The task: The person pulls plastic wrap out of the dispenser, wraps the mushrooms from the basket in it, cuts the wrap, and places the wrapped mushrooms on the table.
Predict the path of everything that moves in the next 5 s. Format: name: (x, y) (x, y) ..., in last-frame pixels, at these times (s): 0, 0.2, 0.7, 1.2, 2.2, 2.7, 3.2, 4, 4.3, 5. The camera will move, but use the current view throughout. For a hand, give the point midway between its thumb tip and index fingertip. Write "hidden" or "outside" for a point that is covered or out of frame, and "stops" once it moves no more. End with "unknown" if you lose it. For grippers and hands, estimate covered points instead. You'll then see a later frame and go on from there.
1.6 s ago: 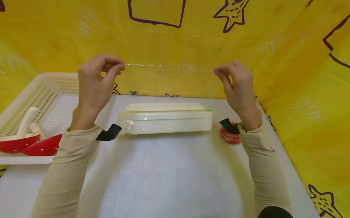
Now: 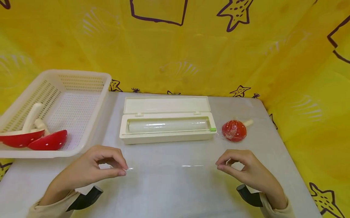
clear plastic wrap sheet: (171, 154) (171, 159) (170, 167) (169, 170) stops
red spotted toy mushroom: (49, 140) (49, 140) (49, 140) (49, 140) (49, 140) (49, 140) (54, 138) (55, 138) (60, 136) (68, 123)
left hand: (121, 174) (122, 186) (128, 200) (131, 200) (95, 158) (72, 137) (64, 131) (55, 136) (54, 136) (56, 126)
right hand: (218, 170) (217, 179) (210, 189) (205, 192) stops

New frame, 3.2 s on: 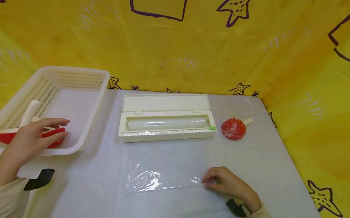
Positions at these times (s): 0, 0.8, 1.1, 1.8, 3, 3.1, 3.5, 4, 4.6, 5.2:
clear plastic wrap sheet: (167, 168) (167, 168) (167, 168) (167, 168) (168, 167) (169, 167) (171, 166) (175, 166) (175, 164) (174, 162)
red spotted toy mushroom: (52, 136) (53, 136) (58, 134) (67, 121) (126, 134) (133, 137) (151, 149) (160, 153) stops
left hand: (62, 129) (53, 134) (53, 134) (54, 124) (111, 147) (118, 150) (141, 160) (148, 161) (150, 159) (148, 152)
right hand: (202, 189) (203, 189) (203, 189) (203, 189) (202, 188) (201, 188) (201, 187) (201, 186) (200, 184) (199, 182)

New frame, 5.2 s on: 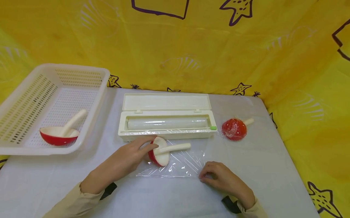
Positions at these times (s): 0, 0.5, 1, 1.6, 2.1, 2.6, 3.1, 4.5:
clear plastic wrap sheet: (174, 162) (173, 162) (172, 163) (172, 161) (172, 154) (171, 150) stops
left hand: (148, 152) (138, 166) (129, 178) (129, 170) (131, 154) (138, 145) (142, 140) (147, 140)
right hand: (199, 183) (198, 183) (198, 183) (198, 178) (199, 163) (196, 151) (186, 146) (179, 151)

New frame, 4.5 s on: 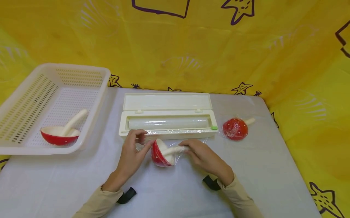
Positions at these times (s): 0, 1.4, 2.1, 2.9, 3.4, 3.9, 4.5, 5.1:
clear plastic wrap sheet: (171, 151) (173, 144) (173, 135) (173, 129) (174, 128) (174, 126) (174, 119) (173, 112)
cream plastic wrap dispenser: (168, 121) (168, 121) (168, 121) (168, 121) (168, 121) (168, 120) (168, 122) (170, 132)
red spotted toy mushroom: (163, 153) (165, 142) (165, 133) (165, 126) (165, 124) (165, 124) (165, 115) (165, 103)
left hand: (148, 140) (160, 149) (163, 137) (164, 131) (163, 129) (163, 129) (163, 119) (163, 107)
right hand: (180, 151) (180, 151) (183, 140) (184, 133) (183, 132) (184, 131) (184, 121) (184, 111)

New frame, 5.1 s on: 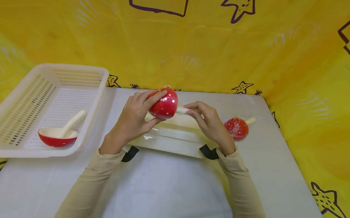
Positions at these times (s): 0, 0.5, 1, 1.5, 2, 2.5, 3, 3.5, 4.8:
clear plastic wrap sheet: (173, 113) (172, 104) (172, 98) (173, 98) (174, 105) (173, 127) (175, 152) (177, 168) (178, 166)
cream plastic wrap dispenser: (170, 133) (168, 124) (168, 122) (169, 124) (170, 129) (169, 133) stops
red spotted toy mushroom: (164, 104) (162, 93) (163, 87) (163, 89) (163, 97) (162, 125) (165, 152) (168, 176) (170, 169)
left hand: (162, 108) (160, 97) (161, 90) (161, 93) (163, 103) (163, 128) (163, 155) (163, 169) (164, 168)
right hand: (184, 112) (183, 101) (184, 95) (188, 96) (192, 103) (191, 128) (191, 157) (186, 178) (185, 172)

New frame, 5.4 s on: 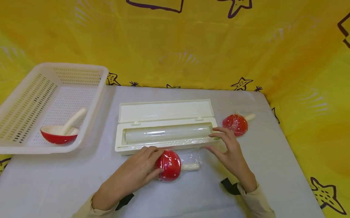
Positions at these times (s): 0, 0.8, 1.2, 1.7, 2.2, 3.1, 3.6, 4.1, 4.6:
green slide cutter: (217, 138) (217, 138) (217, 138) (217, 138) (217, 138) (215, 138) (206, 139) (200, 139) (193, 140)
left hand: (162, 162) (160, 159) (162, 156) (197, 145) (213, 141) (215, 140) (205, 142) (200, 142) (193, 142)
right hand: (206, 145) (207, 143) (209, 140) (210, 136) stops

